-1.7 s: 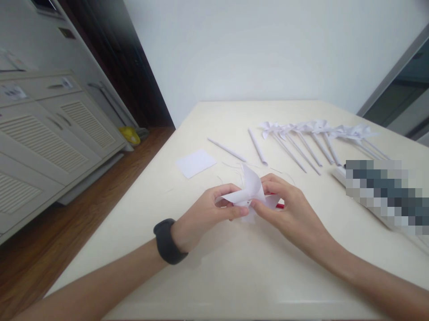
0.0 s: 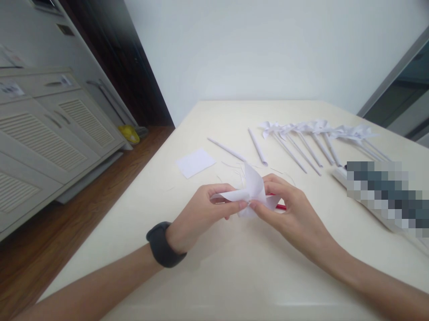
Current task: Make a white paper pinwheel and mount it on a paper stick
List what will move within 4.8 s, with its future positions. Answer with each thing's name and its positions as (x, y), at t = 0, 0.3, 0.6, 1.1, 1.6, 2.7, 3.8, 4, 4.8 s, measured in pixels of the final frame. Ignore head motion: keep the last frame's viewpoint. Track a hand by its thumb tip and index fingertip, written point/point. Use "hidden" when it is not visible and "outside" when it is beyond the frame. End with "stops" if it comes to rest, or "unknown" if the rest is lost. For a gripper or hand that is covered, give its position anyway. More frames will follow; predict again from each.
white paper pinwheel head: (250, 193) (250, 195) (249, 195) (248, 195) (249, 195) (240, 195) (244, 215) (244, 215) (242, 219)
left hand: (250, 202)/(247, 207) (249, 202)/(245, 206) (249, 203)/(243, 210) (247, 203)/(243, 206) (247, 203)/(244, 202) (237, 194)/(238, 193) (244, 214)/(248, 208) stops
right hand: (255, 203)/(259, 210) (254, 202)/(254, 205) (254, 203)/(252, 205) (252, 203)/(252, 206) (252, 201)/(255, 206) (305, 185)/(300, 188) (263, 203)/(249, 207) (262, 206)/(252, 212) (258, 209)/(252, 218)

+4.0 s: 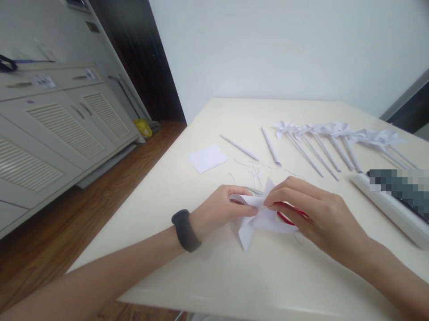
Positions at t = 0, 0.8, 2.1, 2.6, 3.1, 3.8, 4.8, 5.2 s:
white paper pinwheel head: (260, 214) (258, 217) (257, 221) (255, 221) (255, 216) (253, 214) (267, 198) (260, 202)
left hand: (260, 213)/(264, 208) (260, 215)/(264, 210) (264, 216)/(262, 217) (262, 218)/(260, 219) (265, 211)/(264, 208) (261, 211)/(264, 204) (263, 202)/(268, 189) (269, 204)/(273, 204)
right hand: (281, 206)/(269, 211) (276, 209)/(268, 217) (274, 208)/(266, 216) (269, 212)/(263, 218) (271, 209)/(265, 212) (270, 208)/(266, 214) (280, 197)/(279, 199) (282, 201)/(278, 177)

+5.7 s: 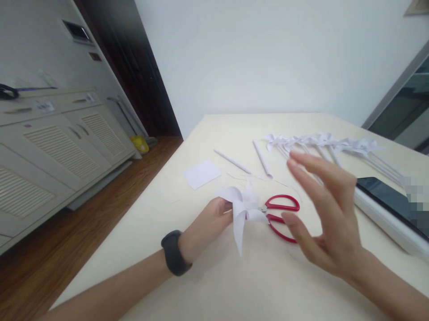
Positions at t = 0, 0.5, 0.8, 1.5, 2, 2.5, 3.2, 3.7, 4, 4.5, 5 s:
white paper pinwheel head: (243, 209) (246, 212) (244, 212) (249, 215) (247, 217) (269, 192) (296, 162) (291, 172) (275, 191) (259, 210) (258, 211)
rolled white paper stick: (233, 161) (233, 161) (233, 161) (233, 161) (233, 161) (233, 161) (227, 168) (248, 219) (238, 255) stops
thin wooden toothpick: (229, 211) (230, 212) hidden hidden hidden hidden hidden hidden hidden (247, 207) (246, 207)
left hand: (255, 211)/(261, 207) (246, 216)/(254, 213) (244, 212)/(246, 213) (251, 220)/(248, 219) (251, 213)/(248, 215) (242, 194)/(244, 191) (226, 145)/(223, 143) (255, 164)/(253, 175) (253, 202)/(243, 212) (251, 221)/(239, 225) (253, 225)/(234, 223)

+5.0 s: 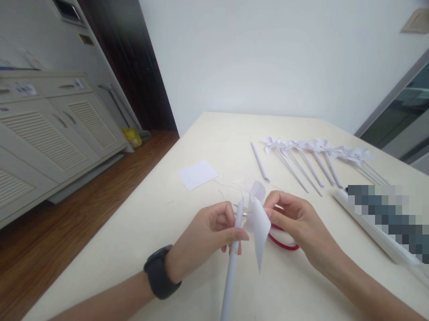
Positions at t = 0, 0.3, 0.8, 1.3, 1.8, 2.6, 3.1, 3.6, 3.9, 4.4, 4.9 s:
white paper pinwheel head: (257, 218) (255, 223) (259, 229) (254, 214) (253, 202) (263, 220) (261, 213) (263, 208) (277, 185) (281, 189) (282, 190)
rolled white paper stick: (233, 262) (235, 265) (233, 268) (236, 274) (230, 269) (225, 278) (215, 270) (210, 263) (231, 233) (240, 235) (240, 234)
left hand: (252, 233)/(232, 230) (253, 236)/(232, 234) (253, 240)/(234, 238) (258, 247)/(257, 236) (248, 223)/(252, 240) (251, 233)/(245, 264) (249, 222)/(247, 240) (248, 216)/(247, 232) (247, 217)/(254, 226) (252, 231)/(254, 237) (253, 230)/(254, 235)
right hand: (263, 209)/(270, 220) (261, 211)/(268, 222) (256, 220)/(264, 229) (260, 215)/(277, 204) (278, 217)/(254, 198) (268, 218)/(264, 210) (267, 212)/(263, 206) (265, 211)/(259, 204) (279, 189)/(278, 198) (281, 190)/(273, 187) (280, 194)/(276, 189)

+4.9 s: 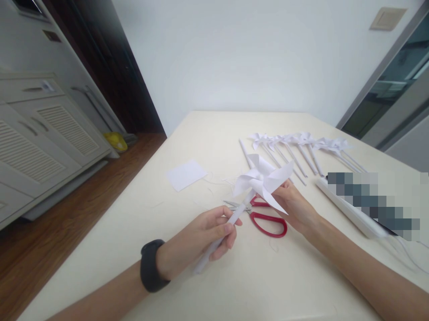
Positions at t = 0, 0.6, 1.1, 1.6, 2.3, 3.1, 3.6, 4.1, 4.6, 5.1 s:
white paper pinwheel head: (263, 182) (255, 169) (264, 175) (262, 167) (254, 160) (244, 151) (281, 124) (271, 133) (263, 140) (259, 142)
rolled white paper stick: (227, 228) (223, 226) (229, 221) (228, 219) (242, 223) (245, 213) (288, 163) (281, 158) (275, 154) (277, 160)
left hand: (237, 223)/(239, 228) (231, 212)/(239, 224) (238, 219)/(234, 225) (238, 219)/(232, 224) (244, 235)/(248, 242) (241, 226)/(248, 240) (236, 225)/(241, 237) (230, 217)/(236, 229) (216, 202)/(222, 209) (198, 187)/(202, 190)
right hand: (261, 187)/(257, 182) (254, 196)/(248, 199) (248, 202)/(241, 200) (246, 198)/(238, 198) (253, 192)/(248, 198) (238, 205)/(233, 213) (280, 162)/(279, 159) unknown

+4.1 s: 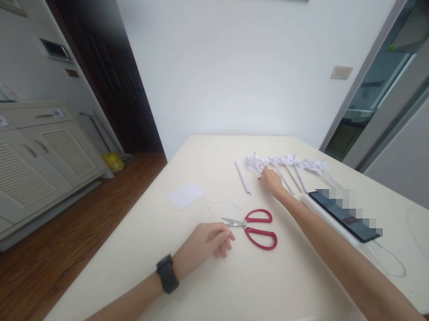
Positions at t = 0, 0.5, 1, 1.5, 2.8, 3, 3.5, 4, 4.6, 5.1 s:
white paper pinwheel head: (261, 157) (255, 162) (252, 165) stops
white paper square: (187, 194) (187, 194) (187, 194) (191, 195) (209, 194) (217, 199) (233, 232) (227, 211) (230, 229) (232, 212)
left hand: (229, 231)/(234, 242) (217, 218)/(222, 225) (202, 205)/(204, 208) (191, 206)/(193, 194) (197, 196)/(195, 194) (203, 201)/(202, 197) (218, 219)/(218, 218) (209, 209)/(209, 209) (212, 206)/(219, 197) (224, 225)/(232, 225)

